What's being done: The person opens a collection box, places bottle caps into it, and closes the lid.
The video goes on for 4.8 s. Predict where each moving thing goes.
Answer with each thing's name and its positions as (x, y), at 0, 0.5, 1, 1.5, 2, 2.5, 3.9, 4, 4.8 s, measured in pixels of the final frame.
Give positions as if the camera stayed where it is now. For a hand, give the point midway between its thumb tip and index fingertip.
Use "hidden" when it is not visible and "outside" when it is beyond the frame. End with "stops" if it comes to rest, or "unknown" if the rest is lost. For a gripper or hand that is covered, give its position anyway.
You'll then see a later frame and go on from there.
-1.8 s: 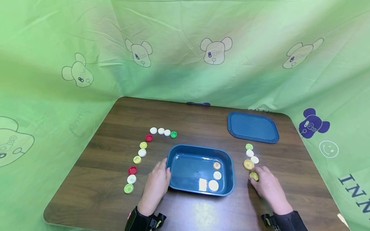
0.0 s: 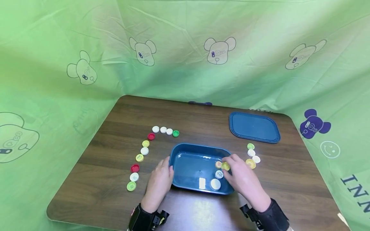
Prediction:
small yellow bottle cap: (225, 166) (215, 171) (210, 174) (208, 176) (205, 184) stops
right hand: (224, 169) (214, 175) (208, 179) (205, 181) (206, 180) (218, 171) (253, 164) stops

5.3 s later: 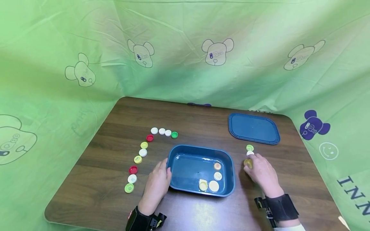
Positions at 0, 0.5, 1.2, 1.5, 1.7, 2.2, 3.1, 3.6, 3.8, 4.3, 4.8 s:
large golden bottle cap: (248, 163) (245, 160) (227, 164) (220, 167) (216, 168) (211, 171) (207, 176) stops
right hand: (251, 165) (245, 161) (225, 165) (218, 169) (214, 170) (208, 173) (212, 171) (226, 164) (232, 163) (245, 164) (257, 163)

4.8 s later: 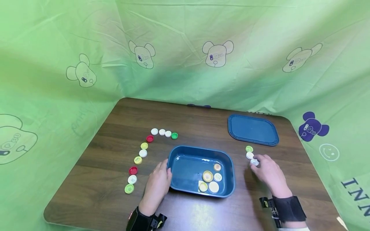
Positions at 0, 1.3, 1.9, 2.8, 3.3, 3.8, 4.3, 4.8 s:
white bottle cap: (254, 162) (254, 162) (253, 160) (228, 157) (218, 158) (214, 159) (210, 167) (210, 167)
right hand: (257, 164) (258, 163) (256, 162) (229, 159) (217, 160) (213, 162) (217, 162) (229, 157)

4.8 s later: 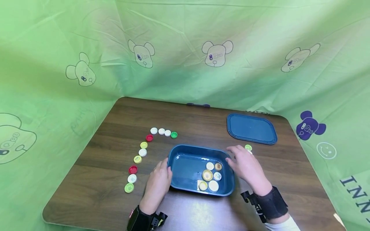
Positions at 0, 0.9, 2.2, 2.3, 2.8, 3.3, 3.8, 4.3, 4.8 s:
white bottle cap: (248, 154) (248, 153) (249, 153) (249, 153) (247, 150) (230, 149) (213, 154) (205, 161) (199, 167)
right hand: (229, 156) (251, 154) (251, 154) (251, 154) (248, 152) (230, 150) (212, 157) (202, 164) (196, 172)

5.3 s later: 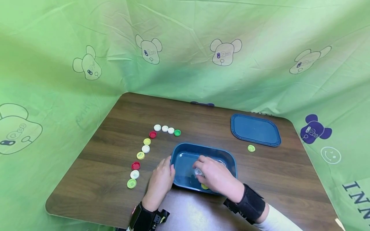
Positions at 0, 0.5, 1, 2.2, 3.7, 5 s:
white bottle cap: (198, 171) (193, 184) stops
light green bottle cap: (251, 148) (251, 148) (251, 148) (252, 149) (238, 144) (203, 168)
right hand: (195, 176) (195, 177) (225, 157) (253, 149) (238, 146) (200, 173)

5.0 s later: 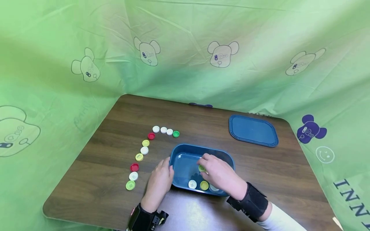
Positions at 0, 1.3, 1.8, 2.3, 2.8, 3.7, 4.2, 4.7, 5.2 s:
light green bottle cap: (202, 168) (200, 177) stops
light green bottle cap: (130, 185) (130, 185) (130, 185) (130, 185) (130, 185) (130, 185) (132, 184) (134, 179) (158, 168)
left hand: (170, 165) (170, 166) (170, 166) (170, 166) (167, 166) (132, 186) (130, 189) (131, 184) (157, 171)
right hand: (199, 173) (232, 161) (234, 170) stops

